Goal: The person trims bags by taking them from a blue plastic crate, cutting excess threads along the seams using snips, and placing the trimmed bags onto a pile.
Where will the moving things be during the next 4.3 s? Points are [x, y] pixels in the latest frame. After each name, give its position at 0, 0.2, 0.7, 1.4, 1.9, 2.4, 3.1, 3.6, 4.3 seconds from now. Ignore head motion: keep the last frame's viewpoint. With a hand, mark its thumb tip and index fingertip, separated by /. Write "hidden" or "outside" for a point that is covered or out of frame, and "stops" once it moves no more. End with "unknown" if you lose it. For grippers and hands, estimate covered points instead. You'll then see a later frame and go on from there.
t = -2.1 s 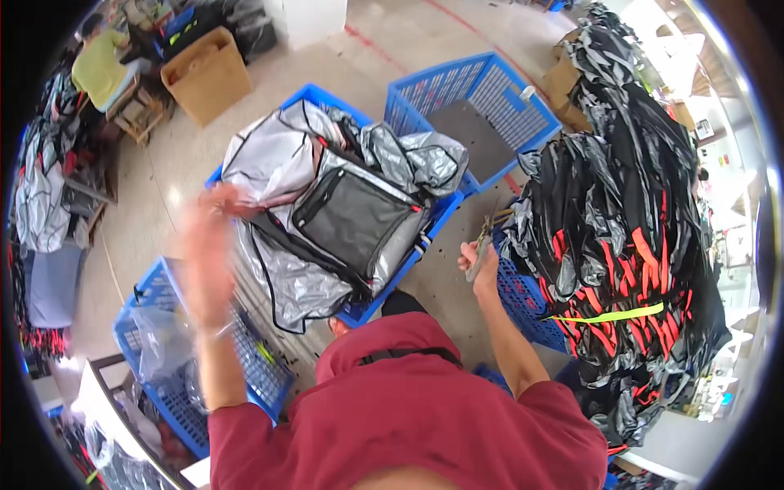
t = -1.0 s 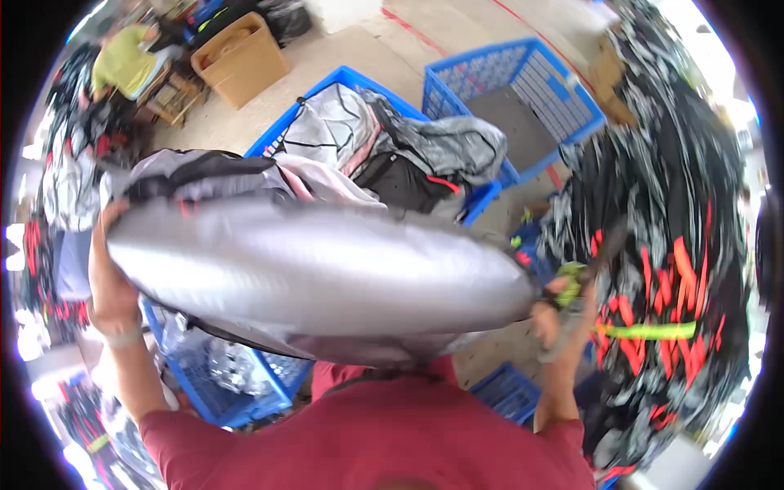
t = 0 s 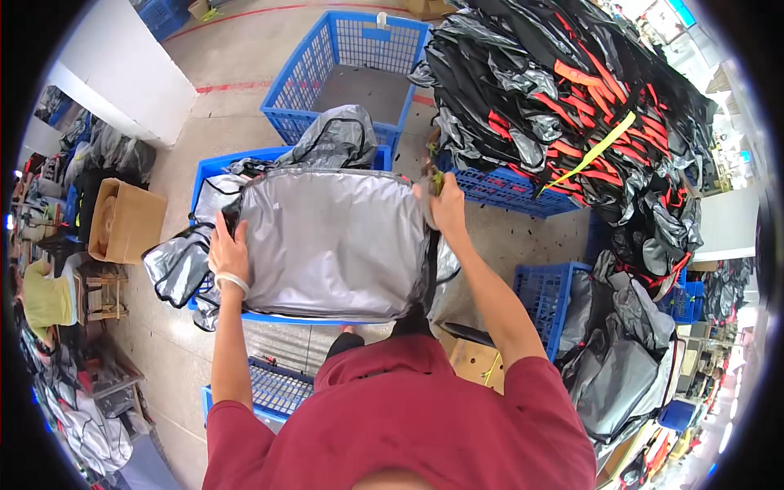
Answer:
metal scissors with yellow-green wrapped handle: [431, 181] [477, 190] [464, 244] [471, 260] [451, 231] [452, 238] [415, 178] [266, 219] [268, 214]
inside-out silver bag with black trim: [333, 245] [336, 249] [326, 284] [328, 298] [334, 298] [332, 297] [318, 302] [298, 312] [280, 315]
left hand: [245, 222]/[222, 213] [246, 235]/[226, 222] [240, 282]/[219, 263] [237, 300]/[219, 286] [233, 300]/[227, 292] [231, 305]/[226, 297] [237, 296]/[243, 297] [235, 294]/[242, 297] [231, 290]/[243, 293]
right hand: [420, 188]/[443, 182] [455, 197]/[474, 201] [466, 264]/[484, 248] [476, 274]/[483, 265] [463, 243]/[466, 222] [464, 248]/[467, 238] [425, 190]/[424, 178] [283, 212]/[263, 202] [276, 202]/[261, 196]

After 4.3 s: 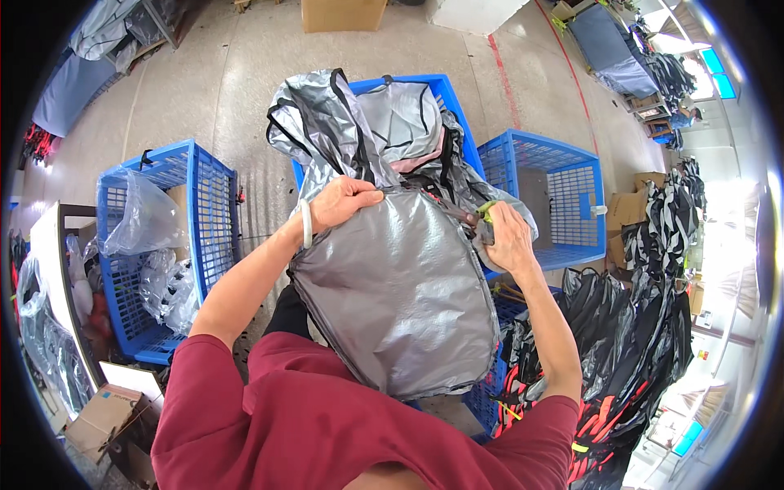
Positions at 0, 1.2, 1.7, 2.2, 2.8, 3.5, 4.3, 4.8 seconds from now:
metal scissors with yellow-green wrapped handle: [470, 220] [540, 278] [503, 423] [479, 340] [481, 323] [468, 316] [387, 359] [330, 374]
inside-out silver bag with black trim: [394, 288] [399, 289] [518, 328] [454, 303] [452, 302] [450, 287] [419, 269] [386, 284]
left hand: [380, 196]/[376, 209] [379, 197]/[371, 197] [530, 347]/[505, 352] [343, 310]/[344, 313] [332, 314]/[337, 318] [331, 301]/[324, 275] [510, 266]/[514, 252] [475, 260]/[475, 243]
right hand: [485, 229]/[489, 211] [526, 262]/[543, 260] [514, 400]/[508, 406] [467, 340]/[477, 352] [471, 327]/[477, 336] [462, 319]/[459, 326] [385, 348]/[381, 362] [326, 368]/[326, 380]

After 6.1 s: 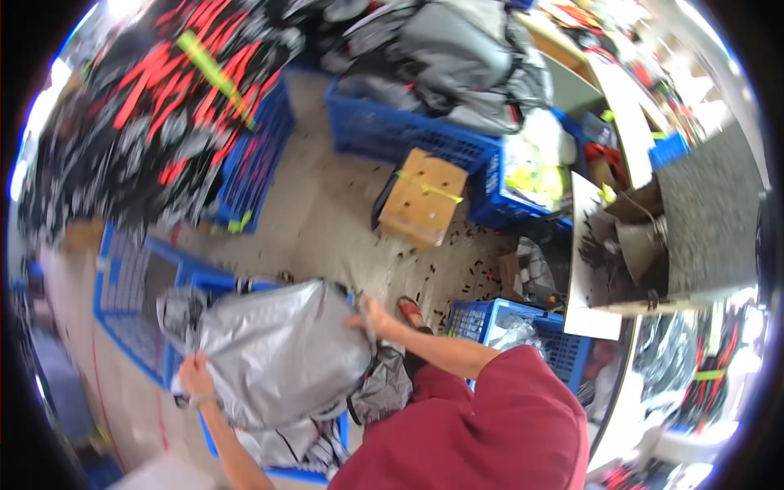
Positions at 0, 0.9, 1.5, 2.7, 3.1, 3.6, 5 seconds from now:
metal scissors with yellow-green wrapped handle: [361, 304] [645, 143] [369, 271] [316, 210] [397, 282] [339, 238] [296, 246]
inside-out silver bag with black trim: [284, 355] [566, 64] [464, 46] stops
inside-out silver bag with black trim and red mark: [282, 441] [282, 441] [253, 364] [271, 367] [325, 353] [295, 364] hidden
left hand: [200, 352]/[199, 365] [383, 41]/[360, 43] [280, 322]/[293, 325] [222, 424]/[225, 437] [251, 369]/[247, 374] [248, 358]/[237, 357] unknown
right hand: [347, 322]/[359, 305] [644, 133]/[640, 133] [366, 286]/[365, 277] [302, 239]/[310, 218] [399, 290]/[407, 278] [335, 246]/[341, 232] [313, 238]/[300, 229]

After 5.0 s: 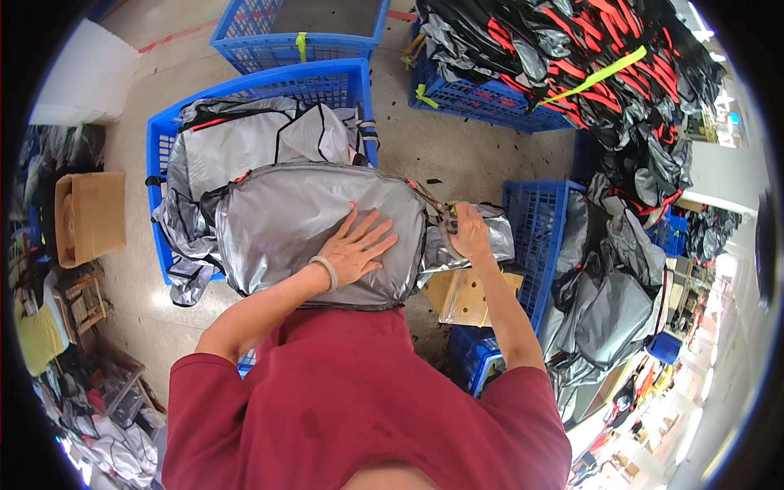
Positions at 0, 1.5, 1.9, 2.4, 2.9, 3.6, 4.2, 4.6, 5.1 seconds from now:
metal scissors with yellow-green wrapped handle: [439, 208] [276, 145] [287, 144] [279, 146] [248, 164] [433, 233] outside [324, 102] [449, 304]
inside-out silver bag with black trim and red mark: hidden [304, 233] [300, 233] [291, 234] [286, 238] [317, 224] [394, 93] [368, 250] [380, 204]
right hand: [451, 227]/[459, 212] [303, 135]/[283, 123] [307, 136]/[293, 129] [300, 138]/[285, 131] [265, 144]/[245, 142] [420, 231]/[435, 222] outside [344, 116]/[357, 91] [439, 296]/[452, 300]

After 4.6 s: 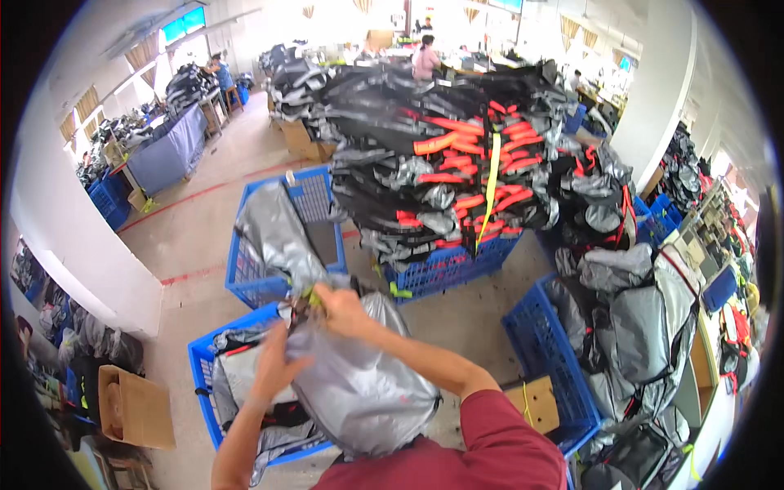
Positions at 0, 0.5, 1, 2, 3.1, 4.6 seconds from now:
metal scissors with yellow-green wrapped handle: [309, 301] [462, 416] [434, 417] [419, 319] [432, 372] [513, 426]
inside-out silver bag with black trim and red mark: [361, 380] [363, 355] [358, 363] [358, 367] [344, 361] [647, 426]
inside-out silver bag with white and black panels: [245, 380] [245, 380] [245, 380] [245, 380] [245, 380] [291, 370]
left hand: [311, 355]/[291, 323] [320, 307]/[314, 299] [310, 317]/[305, 312] [309, 316]/[305, 307] [296, 310]/[292, 302] [314, 400]/[308, 405]
right hand: [321, 307]/[322, 292] [449, 412]/[464, 413] [430, 425]/[442, 425] [424, 329]/[434, 317] [423, 372]/[434, 375] [502, 427]/[507, 426]

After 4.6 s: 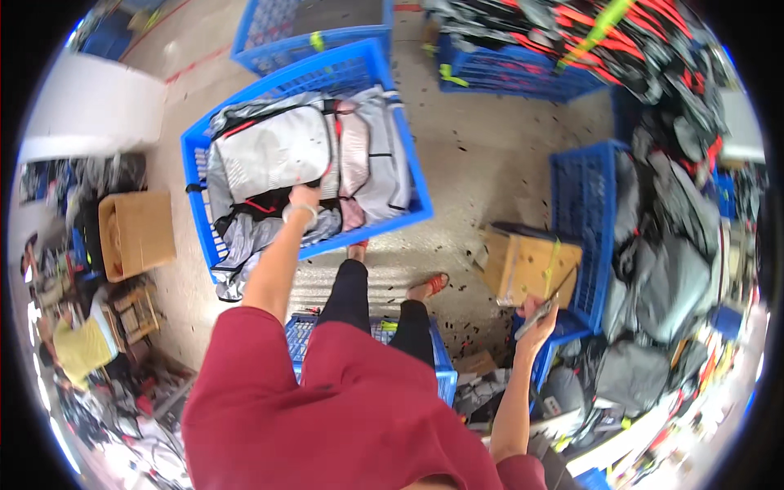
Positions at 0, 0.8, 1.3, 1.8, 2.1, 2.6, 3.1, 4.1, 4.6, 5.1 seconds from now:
metal scissors with yellow-green wrapped handle: [545, 306] [434, 224] [410, 221] [466, 182] [517, 273] [476, 292] [557, 324] [527, 313] [504, 306] [511, 301]
inside-out silver bag with white and black panels: [294, 159] [263, 173] [209, 169] [93, 213] [636, 382] [475, 215] [653, 468] [508, 335] [509, 330] [505, 314]
left hand: [318, 198]/[310, 203] [255, 240]/[234, 238] [256, 221]/[255, 234] [442, 330]/[428, 325] [476, 365]/[476, 343] [406, 108]/[405, 65] [490, 119]/[427, 114] [470, 174]/[414, 178] [478, 175]/[426, 188] [478, 169]/[432, 188]
right hand: [534, 301]/[539, 302] [422, 222]/[432, 221] [395, 220]/[405, 217] [418, 233]/[453, 215] [485, 280]/[501, 281] [466, 295]/[475, 292] [543, 317]/[545, 324] [516, 315]/[525, 319] [496, 313]/[507, 315] [505, 308]/[512, 311]

